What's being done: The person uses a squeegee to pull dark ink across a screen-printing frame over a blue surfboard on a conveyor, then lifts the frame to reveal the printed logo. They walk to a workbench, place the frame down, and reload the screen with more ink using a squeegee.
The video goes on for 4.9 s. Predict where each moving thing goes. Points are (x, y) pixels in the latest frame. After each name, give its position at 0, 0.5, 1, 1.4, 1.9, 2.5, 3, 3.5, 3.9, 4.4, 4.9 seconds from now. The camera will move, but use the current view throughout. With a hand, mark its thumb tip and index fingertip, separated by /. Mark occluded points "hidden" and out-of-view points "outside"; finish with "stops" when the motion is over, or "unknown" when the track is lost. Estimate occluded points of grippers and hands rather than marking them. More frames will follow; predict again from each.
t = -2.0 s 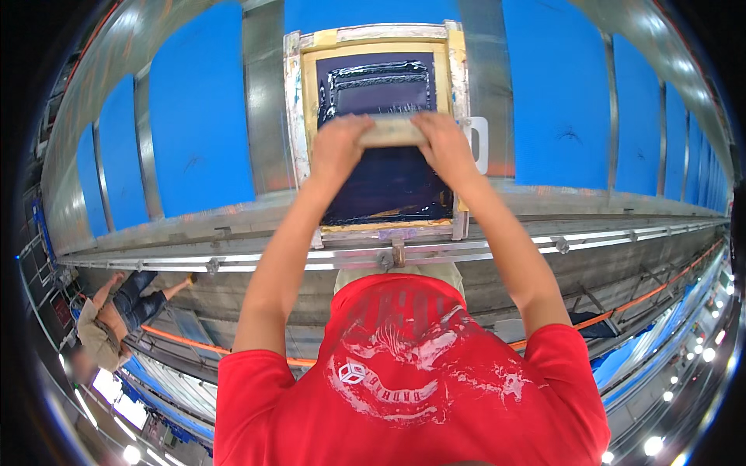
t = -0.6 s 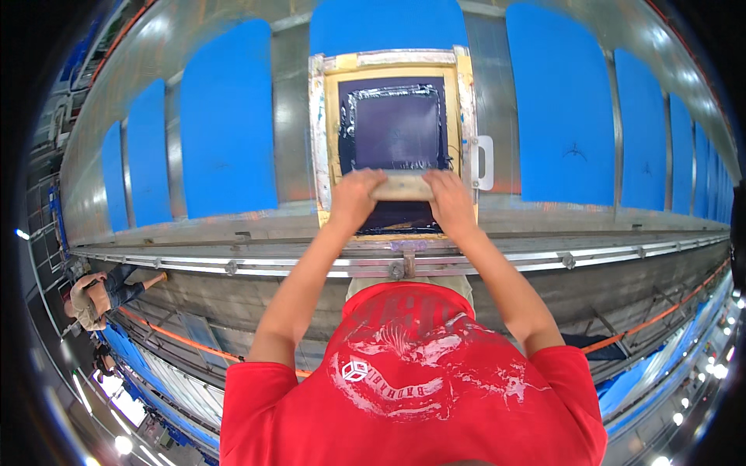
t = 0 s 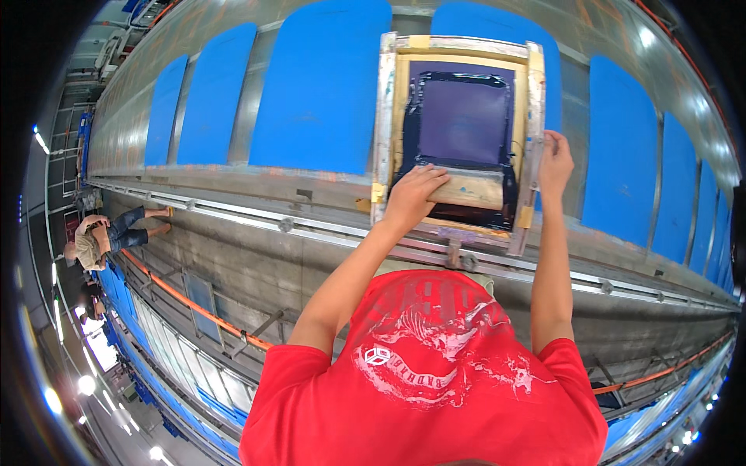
wooden squeegee: (464, 189) (319, 171) (323, 155) (333, 113) (338, 92) (344, 89) (346, 176) (341, 184) (236, 177) (221, 199) (227, 116)
screen-printing frame: (458, 140) (301, 125) (293, 117) (293, 117) (293, 117) (293, 117) (289, 152) (305, 147) (205, 147) (201, 145) (197, 141)
left hand: (432, 196)/(445, 175) (294, 182)/(303, 162) (298, 161)/(309, 148) (309, 117)/(321, 106) (314, 101)/(325, 89) (322, 97)/(331, 86) (325, 177)/(331, 170) (325, 192)/(328, 177) (225, 186)/(228, 171) (212, 204)/(213, 191) (214, 126)/(222, 117)
right hand: (547, 136)/(546, 133) (390, 121)/(392, 119) (383, 120)/(394, 112) (355, 124)/(351, 105) (364, 103)/(357, 86) (372, 101)/(366, 86) (391, 166)/(399, 149) (432, 113)/(438, 108) (291, 120)/(296, 117) (268, 127)/(275, 123) (236, 125)/(242, 111)

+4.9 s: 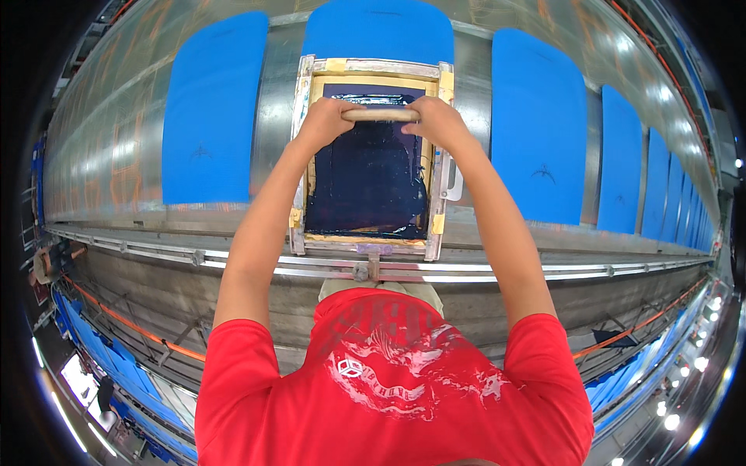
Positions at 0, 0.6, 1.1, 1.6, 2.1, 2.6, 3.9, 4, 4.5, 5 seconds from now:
wooden squeegee: (380, 115) (395, 116) (392, 169) (391, 190) (397, 206) (253, 201) (232, 181) (229, 188) (233, 174) (237, 111)
screen-printing frame: (372, 157) (372, 157) (372, 157) (372, 157) (389, 165) (225, 161) (205, 149) stops
left hand: (349, 127)/(362, 115) (366, 127)/(379, 113) (362, 169)/(375, 155) (364, 188)/(374, 177) (366, 212)/(379, 194) (235, 212)/(238, 194) (212, 182)/(221, 170) (211, 190)/(220, 176) (214, 176)/(224, 164) (219, 122)/(226, 106)
right hand: (409, 131)/(412, 114) (429, 133)/(424, 115) (426, 175)/(418, 156) (421, 196)/(417, 178) (480, 146)/(482, 141) (325, 134)/(328, 128) (254, 186)/(247, 167) (252, 192)/(245, 175) (255, 177)/(249, 159) (259, 117)/(253, 101)

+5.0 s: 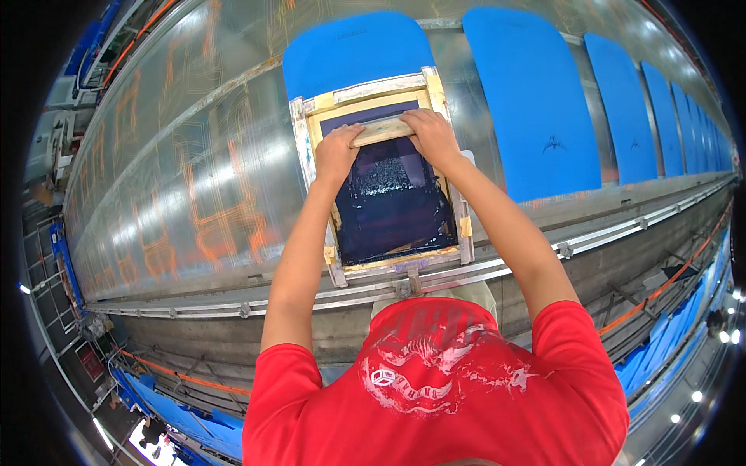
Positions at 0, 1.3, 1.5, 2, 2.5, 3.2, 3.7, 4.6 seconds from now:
wooden squeegee: (382, 130) (383, 158) (383, 138) (408, 270) (374, 225) (459, 190) (467, 192) (458, 192)
screen-printing frame: (385, 175) (388, 180) (391, 180) (389, 190) (431, 181) (524, 182) (513, 185) (525, 188)
left hand: (356, 145)/(363, 126) (353, 174)/(361, 156) (353, 152)/(361, 133) (381, 278)/(392, 261) (388, 239)/(381, 232) (474, 227)/(465, 227) (481, 230)/(466, 230) (482, 226)/(468, 227)
right hand: (413, 135)/(405, 119) (459, 146)/(464, 138) (456, 142)/(457, 139) (462, 143)/(463, 139) (545, 147)/(543, 140) (635, 228)/(635, 225) (618, 214)/(622, 208) (630, 213)/(632, 211)

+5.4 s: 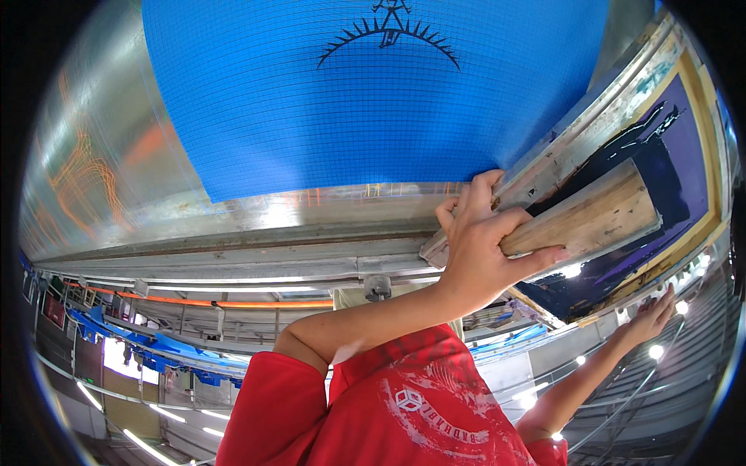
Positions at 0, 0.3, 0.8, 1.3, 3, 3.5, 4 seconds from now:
wooden squeegee: (580, 221) (580, 219) (590, 230) (580, 187) (574, 187) stops
screen-printing frame: (612, 192) (615, 187) (636, 176) (608, 136) (630, 142) stops
blue fabric panel: (371, 82) (371, 82) (371, 82) (371, 82) hidden hidden (85, 123)
left hand: (556, 261)/(522, 228) (551, 256)/(518, 224) (552, 223)/(533, 197) (562, 174)/(545, 156) unknown
right hand: (670, 295)/(671, 285) (669, 293)/(671, 284) (675, 238)/(678, 229) (668, 150)/(668, 143) unknown

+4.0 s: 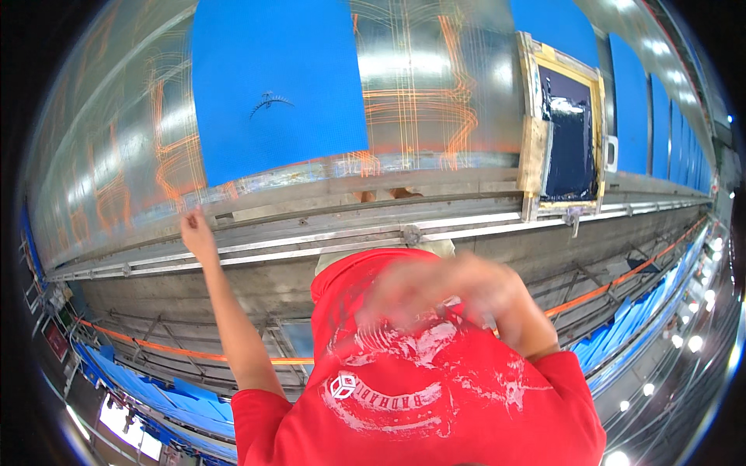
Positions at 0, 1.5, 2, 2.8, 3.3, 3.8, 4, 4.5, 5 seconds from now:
left hand: (199, 204)/(199, 209) (243, 221)/(236, 221) (242, 220)/(235, 219) (242, 220)/(235, 220) (270, 204)/(261, 198) (440, 189)/(447, 163) (447, 164)/(453, 139) (430, 164)/(431, 131) (412, 204)/(424, 177)
right hand: (460, 303)/(390, 311) (410, 110)/(412, 93) (408, 108)/(411, 91) (415, 110)/(419, 95) (424, 214)/(428, 207) (465, 278)/(465, 279) (448, 328)/(449, 327) (442, 331)/(440, 331) (440, 342)/(438, 342)

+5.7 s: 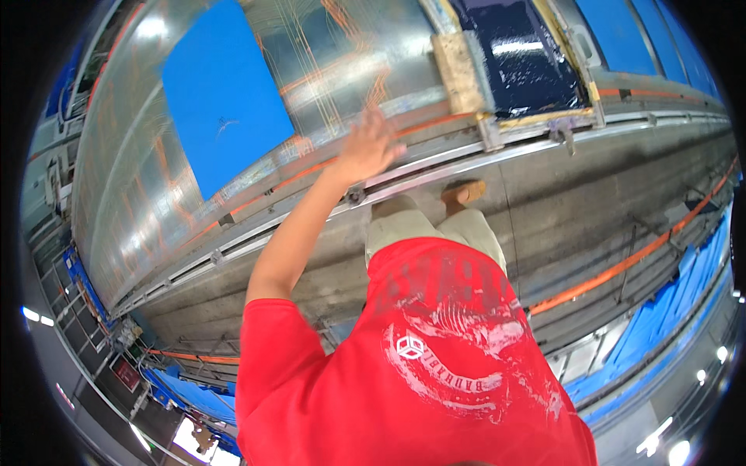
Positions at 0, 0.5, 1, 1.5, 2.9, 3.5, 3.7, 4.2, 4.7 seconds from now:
wooden squeegee: (462, 72) (462, 72) (462, 77) (495, 77) hidden hidden hidden hidden hidden
left hand: (393, 145)/(382, 133) (385, 157)/(374, 155) (457, 71)/(451, 85) (473, 67)/(470, 81) unknown
right hand: (498, 294)/(495, 293) (597, 223)/(592, 220) (585, 76)/(580, 82) (593, 68)/(574, 69) (708, 231)/(703, 216) (710, 177)/(702, 170) (719, 159)/(712, 152) (724, 173)/(721, 166) unknown

